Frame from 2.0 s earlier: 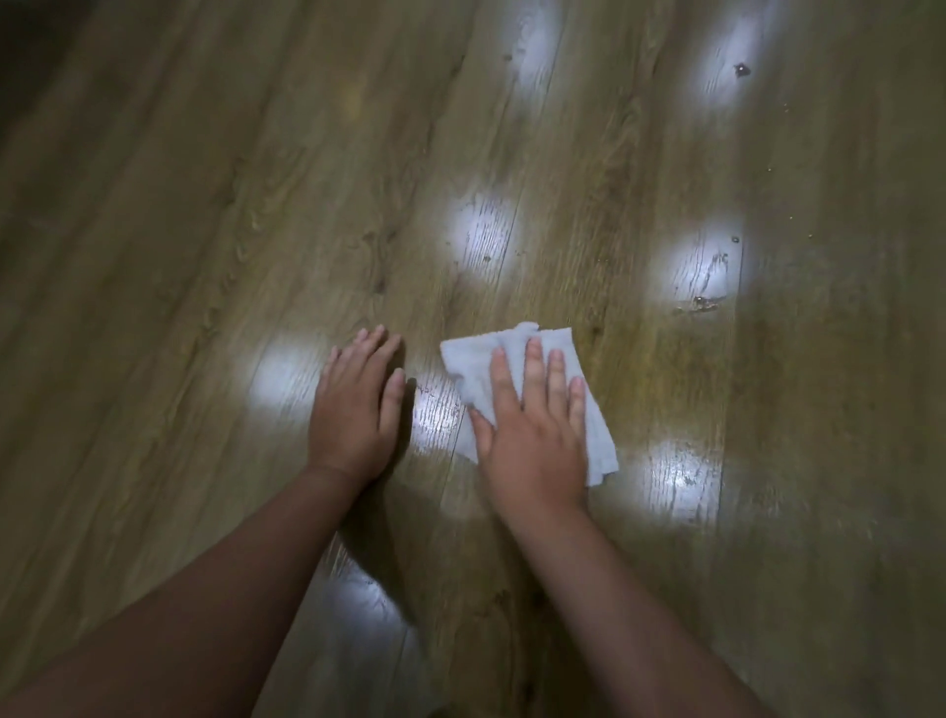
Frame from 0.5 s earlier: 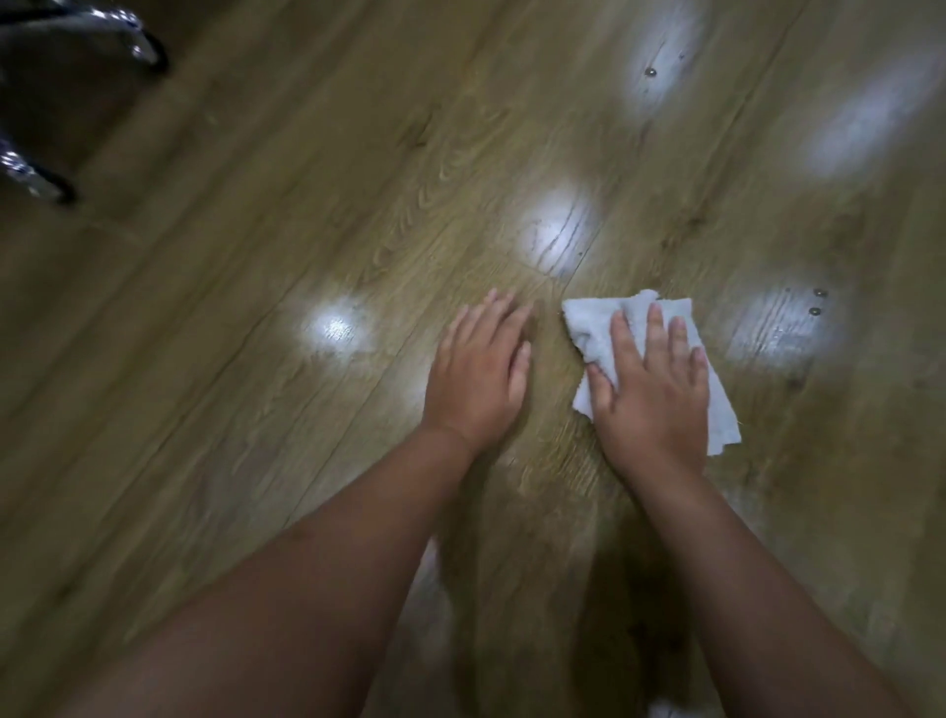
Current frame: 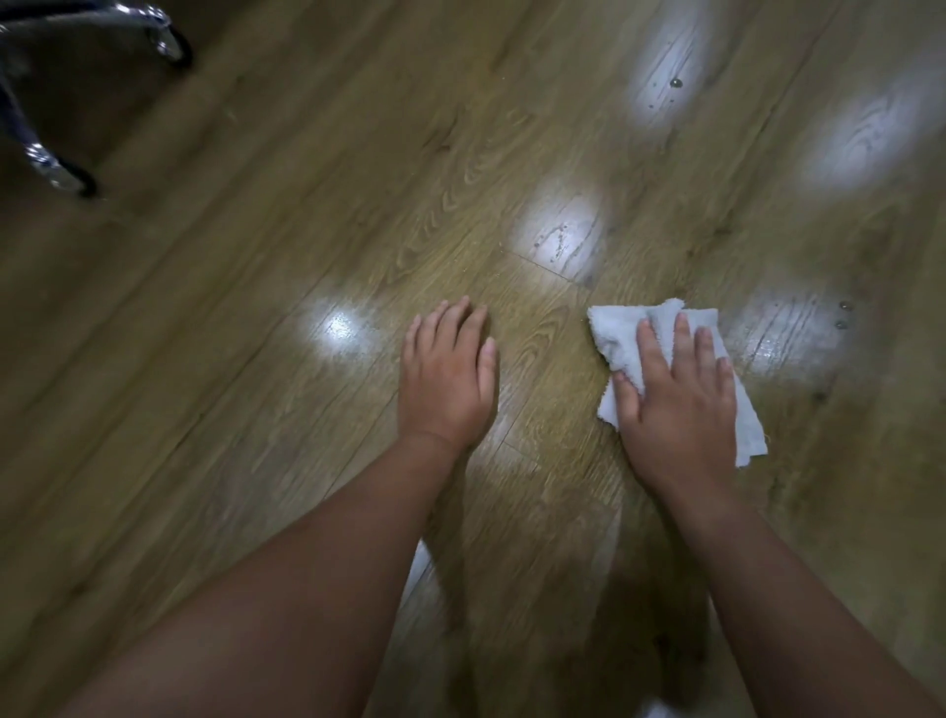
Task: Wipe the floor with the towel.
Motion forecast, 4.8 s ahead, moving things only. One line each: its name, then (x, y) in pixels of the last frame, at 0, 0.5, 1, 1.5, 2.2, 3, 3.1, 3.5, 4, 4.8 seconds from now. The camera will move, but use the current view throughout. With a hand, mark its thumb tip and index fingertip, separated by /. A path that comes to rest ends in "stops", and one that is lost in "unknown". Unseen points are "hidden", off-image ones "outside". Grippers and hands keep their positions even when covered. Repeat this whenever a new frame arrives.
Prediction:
white towel: (677, 378) (586, 340) (586, 322) (628, 314) (486, 299) (475, 223) (475, 222) (474, 220) (435, 223) (388, 198)
left hand: (483, 341)/(475, 312) (489, 335)/(467, 294) (486, 338)/(471, 298) (467, 334)/(459, 300) (397, 305)/(389, 275) (403, 295)/(376, 265) (399, 293)/(379, 267) (350, 243)/(341, 224) (344, 239)/(333, 221) (340, 233)/(311, 208)
right hand: (630, 372)/(658, 325) (542, 350)/(556, 300) (563, 314)/(585, 269) (586, 309)/(610, 268) (441, 309)/(455, 270) (438, 228)/(456, 191) (435, 224)/(454, 191) (438, 222)/(458, 187) (403, 231)/(412, 191) (353, 213)/(359, 181)

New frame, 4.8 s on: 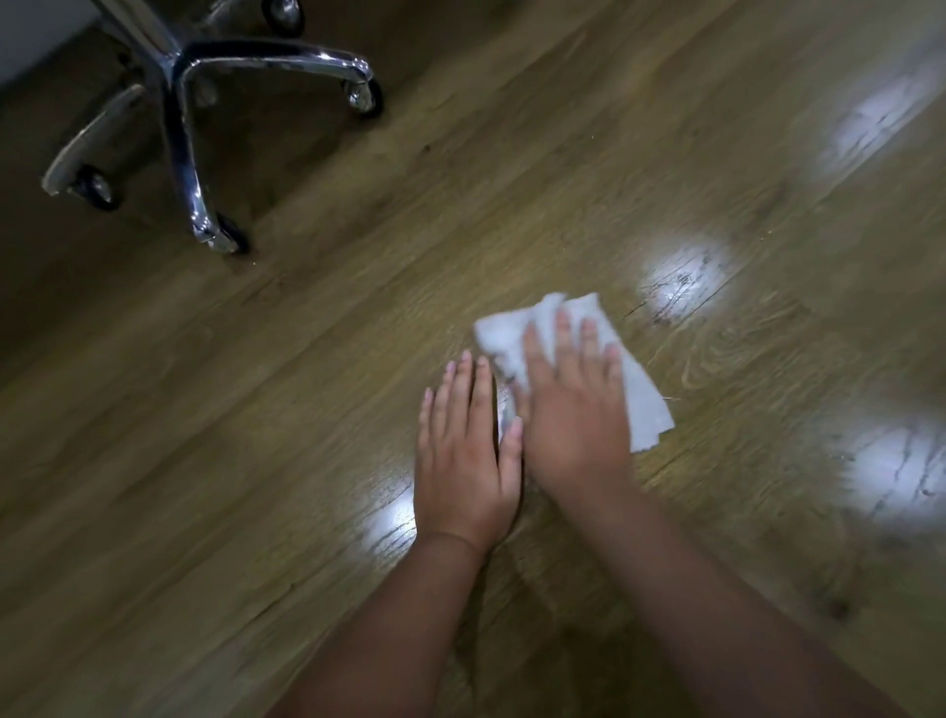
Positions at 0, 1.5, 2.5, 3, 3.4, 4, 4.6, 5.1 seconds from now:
white towel: (572, 370) (525, 281) (460, 374) (298, 507) (316, 426) (203, 465) (185, 467) (123, 545)
left hand: (505, 416)/(476, 362) (526, 424)/(459, 359) (362, 448)/(339, 394) (157, 569)/(136, 523) (148, 569)/(122, 523) (116, 581)/(75, 535) (78, 561)/(50, 525) (3, 589)/outside
right hand: (525, 381)/(540, 330) (482, 284)/(501, 244) (407, 373)/(430, 325) (242, 525)/(259, 470) (265, 436)/(296, 382) (139, 489)/(166, 432) (137, 494)/(151, 439) (67, 591)/(75, 537)

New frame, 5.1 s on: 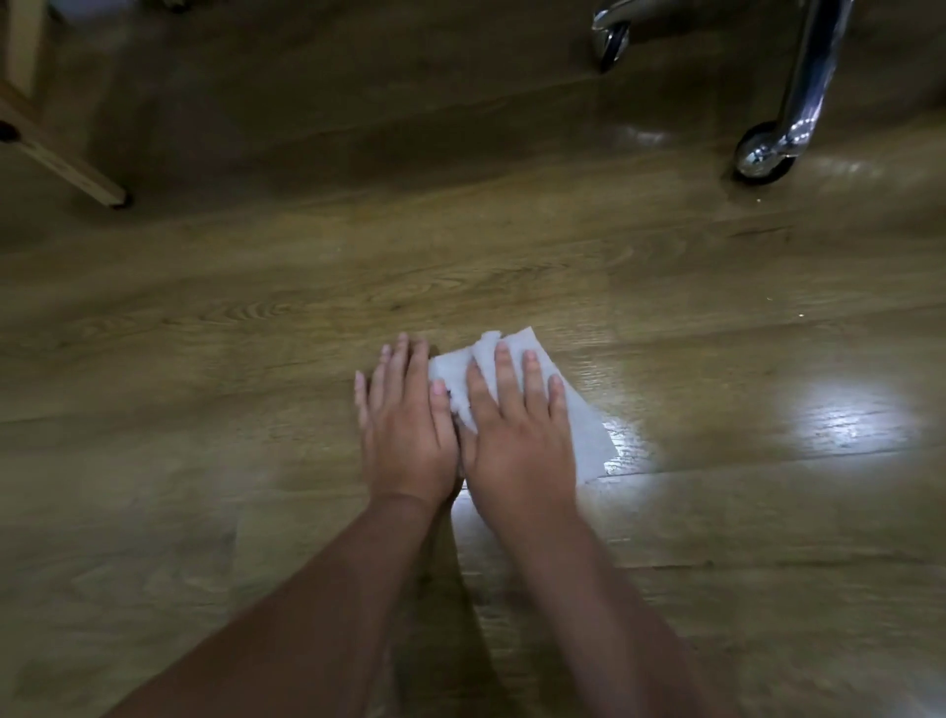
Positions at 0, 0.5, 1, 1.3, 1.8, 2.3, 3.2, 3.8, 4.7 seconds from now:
white towel: (517, 404) (541, 363) (606, 336) (784, 309) (781, 311) (795, 306) outside outside outside
left hand: (429, 382)/(415, 342) (449, 383)/(427, 339) (449, 382)/(424, 339) (458, 385)/(436, 342) (671, 279)/(660, 239) (722, 286)/(694, 237) (714, 287)/(686, 244) (743, 300)/(738, 257) outside
right hand: (461, 416)/(473, 368) (500, 362)/(515, 317) (568, 337)/(584, 287) (736, 289)/(783, 259) (737, 289)/(783, 253) (766, 288)/(789, 254) (909, 303)/outside (912, 293)/outside outside

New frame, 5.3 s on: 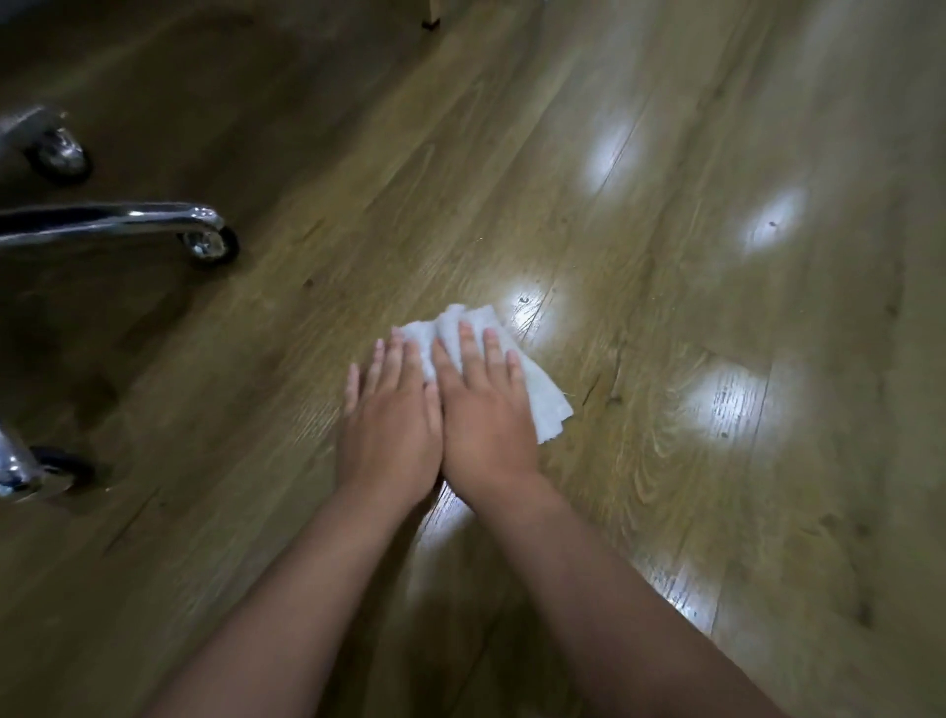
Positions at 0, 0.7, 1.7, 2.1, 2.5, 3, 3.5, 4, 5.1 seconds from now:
white towel: (477, 373) (664, 338) (860, 477) (865, 479) (861, 472) outside outside outside outside
left hand: (420, 377)/(402, 334) (622, 327)/(604, 284) (836, 466)/(807, 400) (819, 464)/(801, 404) (820, 472)/(797, 408) outside/(911, 424) outside outside outside
right hand: (438, 378)/(441, 331) (627, 334)/(639, 291) (787, 471)/(840, 420) (805, 470)/(847, 418) (809, 473)/(847, 415) (930, 495)/outside outside outside outside

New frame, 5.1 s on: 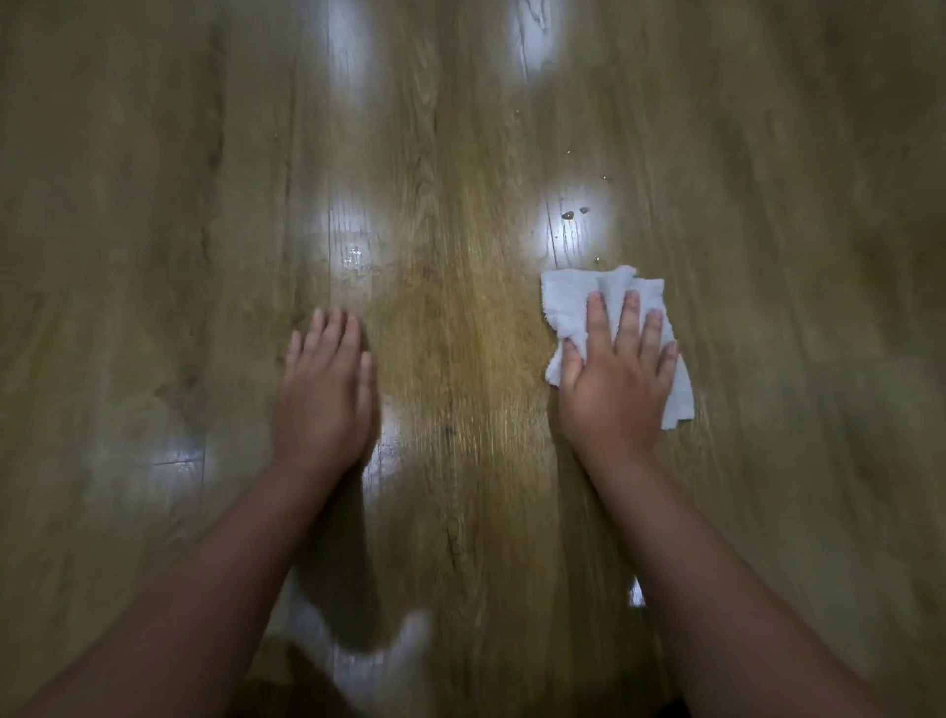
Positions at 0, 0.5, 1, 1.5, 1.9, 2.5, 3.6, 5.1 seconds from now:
white towel: (615, 345) (703, 331) (667, 344) (727, 350) (726, 350) (720, 346) (731, 349) outside
left hand: (361, 352)/(346, 312) (460, 353)/(444, 310) (562, 351)/(543, 307) (564, 347)/(548, 304) (564, 349)/(549, 303) (557, 348)/(542, 304) (643, 367)/(629, 327) (801, 368)/(778, 324)
right hand: (576, 346)/(605, 301) (689, 336)/(718, 292) (631, 362)/(651, 310) (678, 350)/(713, 307) (678, 347)/(715, 306) (674, 355)/(713, 310) (687, 347)/(708, 306) outside

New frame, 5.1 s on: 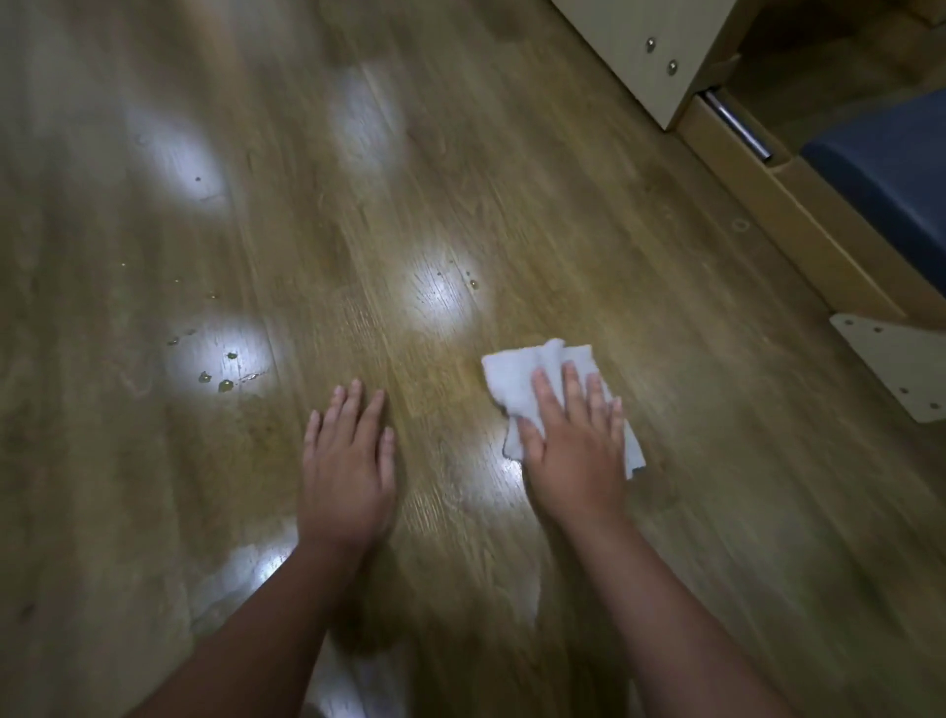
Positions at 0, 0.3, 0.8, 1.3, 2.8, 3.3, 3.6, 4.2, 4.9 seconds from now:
white towel: (560, 407) (541, 372) (577, 349) (481, 339) (338, 368) (278, 351) (222, 363) (314, 296) (336, 322)
left hand: (384, 432)/(376, 392) (389, 433)/(381, 392) (388, 433)/(381, 392) (383, 429)/(380, 393) (159, 409)/(144, 378) (153, 406)/(135, 374) (155, 404)/(123, 370) (153, 401)/(123, 362) (276, 340)/(266, 308)
right hand: (525, 413)/(545, 371) (507, 382)/(525, 341) (522, 346)/(551, 314) (442, 350)/(460, 307) (302, 393)/(314, 343) (243, 364)/(256, 315) (184, 381)/(191, 332) (256, 303)/(291, 269) (300, 334)/(318, 293)

